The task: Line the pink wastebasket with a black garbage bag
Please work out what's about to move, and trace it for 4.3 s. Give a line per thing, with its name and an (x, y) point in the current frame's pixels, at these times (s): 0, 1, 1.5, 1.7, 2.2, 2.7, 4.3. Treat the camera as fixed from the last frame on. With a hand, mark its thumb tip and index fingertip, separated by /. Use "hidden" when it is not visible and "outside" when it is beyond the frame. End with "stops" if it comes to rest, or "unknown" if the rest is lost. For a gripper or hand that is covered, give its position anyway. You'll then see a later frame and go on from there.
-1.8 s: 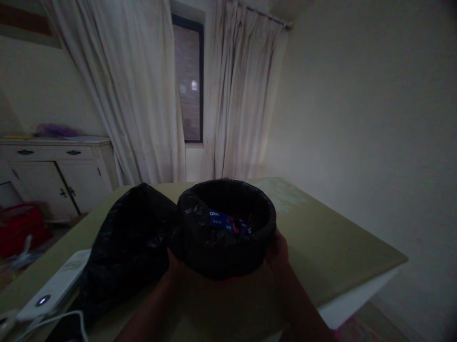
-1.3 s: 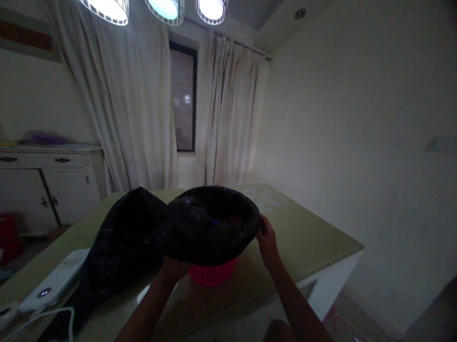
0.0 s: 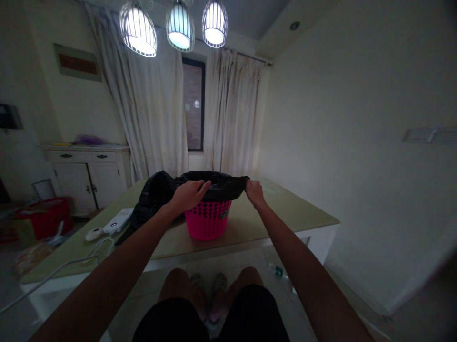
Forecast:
black garbage bag with trash: (213, 187) (216, 177) (212, 182) (210, 179) (214, 181) (208, 181) (213, 181)
left hand: (210, 183)/(205, 192) (197, 181)/(199, 174) (180, 173)/(180, 174) (179, 155)/(180, 151) (215, 160)/(209, 139) (192, 148)/(198, 157) unknown
right hand: (247, 179)/(242, 189) (255, 147)/(249, 142) (261, 169)/(259, 161) (265, 166)/(264, 160) (206, 167)/(204, 164) (216, 183)/(220, 180) (218, 170)/(216, 171)

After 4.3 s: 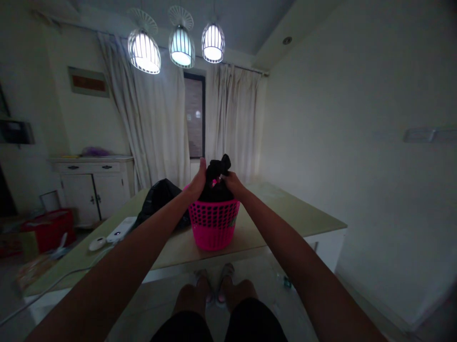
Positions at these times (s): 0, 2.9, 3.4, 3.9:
black garbage bag with trash: (215, 186) (206, 193) (209, 196) (238, 160)
right hand: (220, 175)/(217, 177) (230, 190)/(228, 190) (212, 197)/(214, 186) (259, 148)/(258, 153)

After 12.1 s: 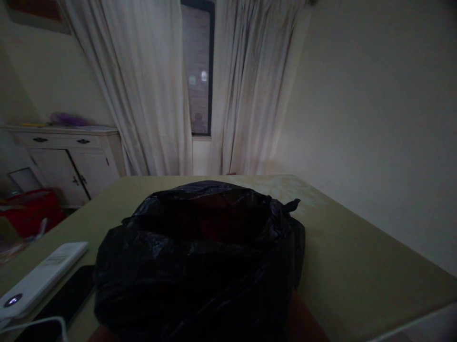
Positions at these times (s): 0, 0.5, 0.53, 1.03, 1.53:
pink plastic wastebasket: (207, 276) (204, 260) (205, 258) (203, 252) (206, 240)
empty black garbage bag: (200, 255) (205, 231) (206, 230) (205, 225) (207, 214)

